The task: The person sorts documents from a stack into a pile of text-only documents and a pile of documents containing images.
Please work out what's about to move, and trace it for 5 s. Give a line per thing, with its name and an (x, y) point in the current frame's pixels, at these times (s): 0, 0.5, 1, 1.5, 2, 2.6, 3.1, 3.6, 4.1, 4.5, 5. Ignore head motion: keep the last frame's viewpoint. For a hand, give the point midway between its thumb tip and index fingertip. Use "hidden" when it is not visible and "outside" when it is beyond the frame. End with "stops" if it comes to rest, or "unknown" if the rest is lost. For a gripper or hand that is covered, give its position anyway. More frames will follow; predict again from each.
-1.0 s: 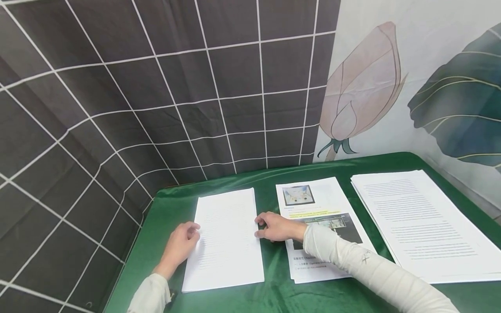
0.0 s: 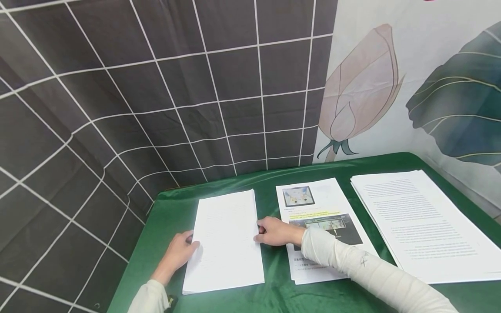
white text-only document: (225, 239) (224, 240) (224, 240) (222, 240) (223, 238) (222, 241) (223, 241) (223, 230) (225, 230) (233, 229) (243, 221)
left hand: (195, 238) (197, 236) (197, 235) (197, 234) (195, 234) (196, 239) (193, 241) (190, 238) (194, 235) (201, 231) (212, 224)
right hand: (259, 238) (256, 231) (255, 231) (256, 244) (256, 237) (253, 233) (254, 237) (256, 227) (261, 227) (267, 226) (279, 220)

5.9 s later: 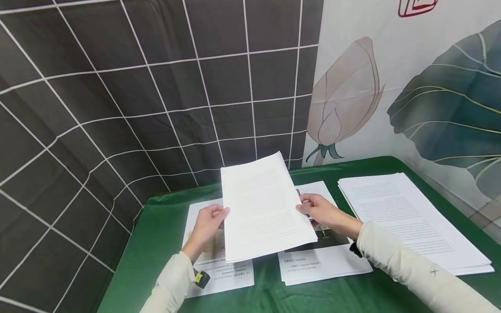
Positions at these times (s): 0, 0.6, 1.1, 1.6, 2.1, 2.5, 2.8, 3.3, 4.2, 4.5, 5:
white text-only document: (263, 208) (289, 204) (316, 203) (329, 202) (348, 206) (361, 202) (375, 204) (397, 211) (412, 221) (411, 224) (409, 225)
left hand: (230, 211) (254, 206) (282, 201) (294, 201) (311, 204) (322, 206) (333, 205) (361, 222) (377, 241) (376, 244) (376, 247)
right hand: (298, 207) (327, 204) (354, 202) (371, 200) (390, 206) (408, 207) (424, 209) (445, 213) (461, 221) stops

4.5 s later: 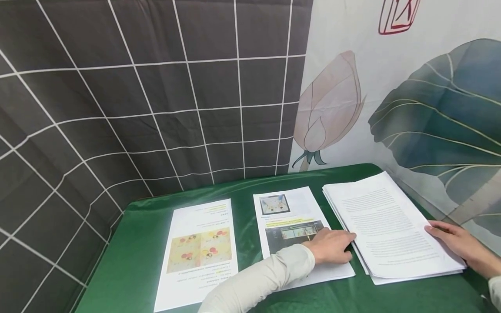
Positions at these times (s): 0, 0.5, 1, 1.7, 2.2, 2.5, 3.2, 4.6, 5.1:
left hand: (358, 247) (359, 250) (358, 253) (356, 255) (356, 243) (351, 233) (331, 227) (295, 224) (285, 221)
right hand: (435, 224) (434, 226) (435, 229) (433, 229) (430, 228) (421, 223) (384, 219) (328, 211) (314, 212)

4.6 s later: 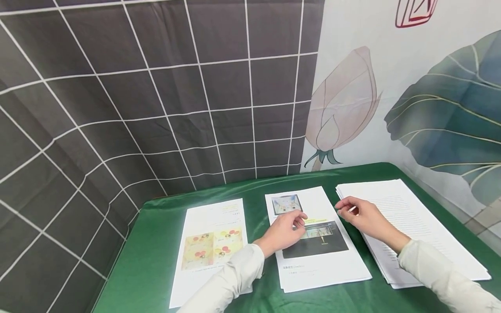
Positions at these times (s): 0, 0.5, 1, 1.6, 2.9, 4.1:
left hand: (308, 225) (298, 222) (284, 221) (260, 222) (226, 233) (185, 248)
right hand: (342, 211) (327, 212) (309, 214) (292, 219) (258, 240) (246, 245)

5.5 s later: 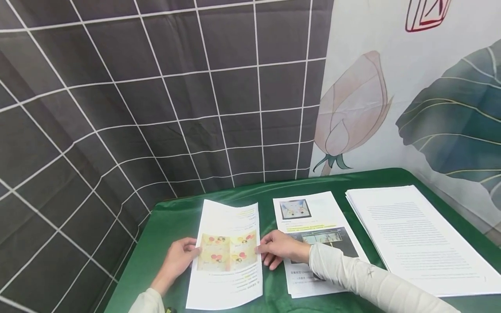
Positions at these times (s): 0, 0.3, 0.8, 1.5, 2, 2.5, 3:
document with yellow and red picture: (228, 253) (233, 248) (247, 238) (281, 224) (292, 218) (304, 216) hidden
left hand: (201, 247) (204, 244) (216, 235) (249, 222) (261, 216) (273, 214) unknown
right hand: (260, 255) (266, 252) (281, 244) (316, 225) (329, 218) (342, 217) unknown

